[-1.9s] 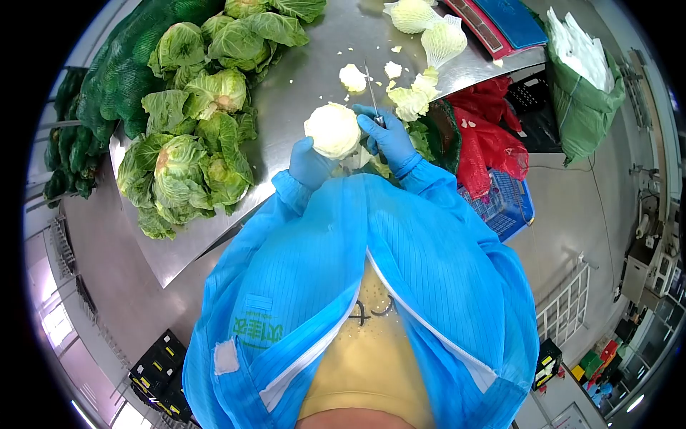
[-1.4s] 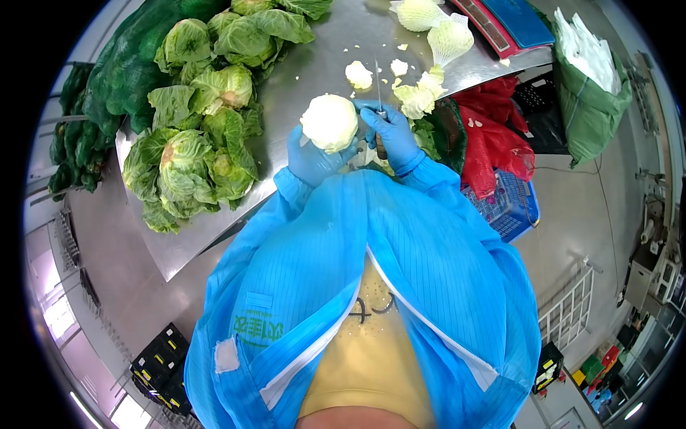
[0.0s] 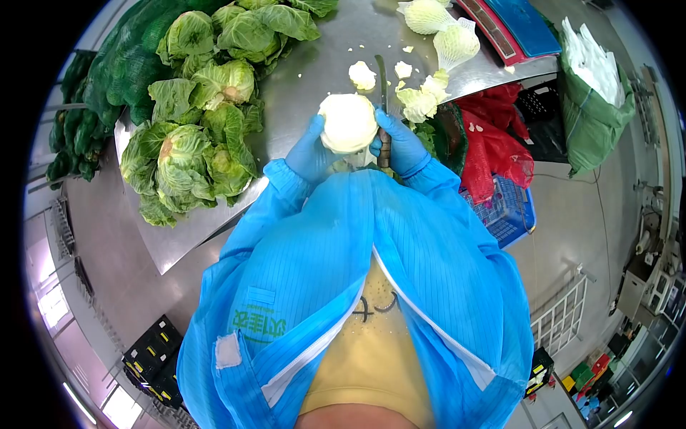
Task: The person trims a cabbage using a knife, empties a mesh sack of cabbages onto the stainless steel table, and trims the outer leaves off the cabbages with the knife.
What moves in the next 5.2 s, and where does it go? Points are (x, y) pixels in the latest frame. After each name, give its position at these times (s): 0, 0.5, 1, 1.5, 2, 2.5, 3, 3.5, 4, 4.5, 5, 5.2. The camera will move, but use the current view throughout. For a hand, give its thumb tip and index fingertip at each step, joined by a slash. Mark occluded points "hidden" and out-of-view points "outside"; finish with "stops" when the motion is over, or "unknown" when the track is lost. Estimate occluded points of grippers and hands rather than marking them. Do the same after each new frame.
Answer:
pale trimmed cabbage: (347, 122) (340, 114) (342, 118) (326, 136) (336, 138) (345, 124) (360, 46) (373, 10) stops
curved knife: (384, 107) (391, 90) (388, 105) (388, 104) (355, 107) (397, 109) (459, 132) (465, 198) (472, 203) (452, 150) (395, 123) (397, 123)
leafy green cabbage: (185, 163) (185, 163) (185, 163) (185, 163) (185, 163) (185, 163) (185, 163) (185, 163) (185, 163) (185, 163) (179, 150) (172, 147)
left hand: (320, 116)/(348, 111) (303, 105)/(333, 105) (302, 105)/(342, 103) (299, 128)/(328, 112) (337, 158)/(339, 108) (361, 149)/(334, 88) (360, 30)/(362, 32) (386, 41)/(345, 26) (425, 125)/(441, 82) (372, 160)/(377, 134) (204, 149)/(148, 167) (186, 146)/(151, 162)
right hand: (374, 117)/(366, 114) (357, 119)/(362, 96) (362, 118)/(366, 98) (371, 127)/(373, 111) (361, 146)/(375, 129) (374, 128)/(378, 127) (438, 144)/(439, 139) (468, 181)/(465, 178) (474, 185)/(471, 184) (432, 148)/(436, 144) (376, 138)/(381, 131) (377, 140)/(382, 133)

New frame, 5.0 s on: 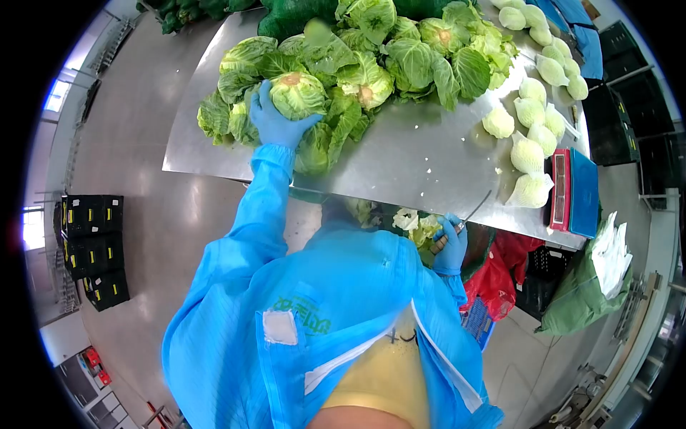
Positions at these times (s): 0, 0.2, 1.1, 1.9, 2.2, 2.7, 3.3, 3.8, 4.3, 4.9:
curved knife: (463, 222) (466, 224) (472, 237) (436, 204) (457, 210) (480, 205) (464, 231) (433, 192) (431, 178) (429, 182)
leafy green cabbage: (297, 97) (293, 87) (298, 82) (415, 176) (418, 192) (423, 162) (422, 163) (421, 163) (424, 164) (417, 163)
large green outer leaf: hidden hidden hidden hidden hidden (443, 208) (447, 235) (465, 239) stops
left hand: (318, 117)/(264, 83) (309, 101)/(268, 81) (312, 96)/(270, 70) (417, 157)/(426, 172) (431, 169)/(426, 170) (416, 182)/(427, 147) (422, 186)/(426, 135) (420, 186)/(423, 134) (423, 187)/(426, 134) (416, 184)/(419, 127)
right hand: (443, 223)/(448, 219) (445, 225)/(449, 222) (453, 233)/(457, 230) (421, 202)/(454, 179) (441, 210)/(450, 207) (460, 212)/(464, 209) (457, 227)/(461, 231) (428, 197)/(434, 200) (429, 196)/(438, 190) (420, 188)/(422, 188)

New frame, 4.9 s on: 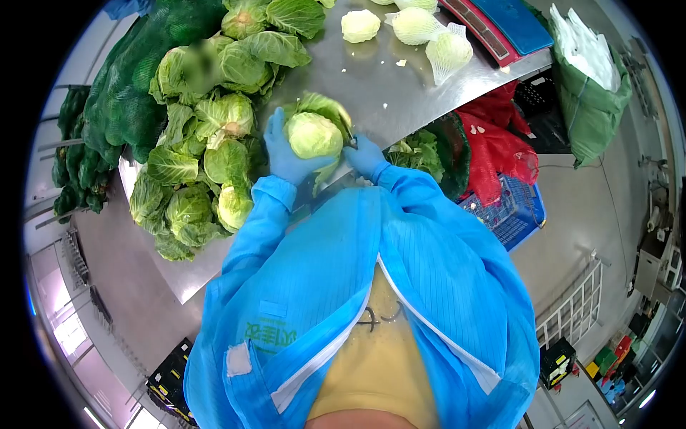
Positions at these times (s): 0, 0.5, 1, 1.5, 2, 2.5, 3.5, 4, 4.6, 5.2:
curved knife: (347, 134) (373, 135) (402, 163) hidden hidden hidden hidden (386, 108) (371, 136) (383, 135)
leafy green cabbage: (314, 136) (335, 141) (354, 142) (357, 136) (349, 136) (353, 133) (330, 154) (344, 163) (330, 142) (338, 129)
cabbage stem end with green leaves: (327, 109) (341, 96) (377, 90) stops
left hand: (328, 155)/(282, 112) (343, 163)/(304, 123) (363, 162)/(331, 119) (371, 158)/(334, 120) (362, 160)/(329, 120) (373, 153)/(332, 113) (337, 182)/(303, 138) (344, 195)/(326, 141) (344, 169)/(292, 134) (353, 156)/(304, 114)
right hand: (343, 148)/(349, 143) (351, 154)/(356, 137) (392, 170)/(399, 157) (382, 145)/(393, 123) (382, 139)/(389, 113) (374, 136)/(374, 118) (399, 133)/(420, 115) (371, 116)/(378, 107) (358, 142)/(365, 127) (356, 150)/(369, 122)

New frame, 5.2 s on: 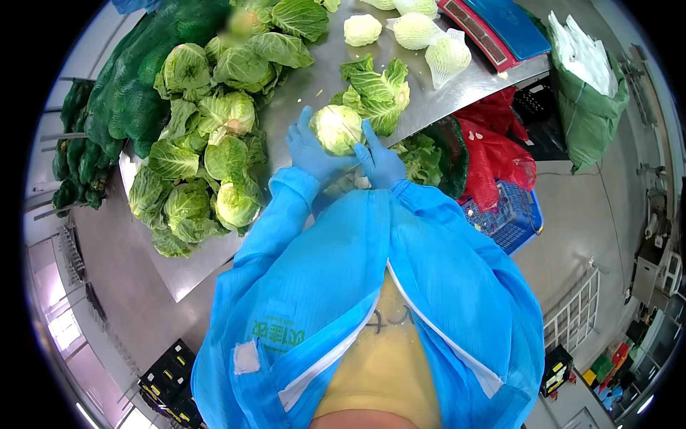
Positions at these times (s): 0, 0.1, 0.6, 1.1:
curved knife: (382, 135) (384, 135) (393, 134) (420, 121)
light green cabbage leaf: hidden hidden (376, 115) (385, 131)
right hand: (355, 149)/(368, 123) (357, 148)/(370, 122) (379, 132)/(391, 123) (400, 135)/(413, 125)

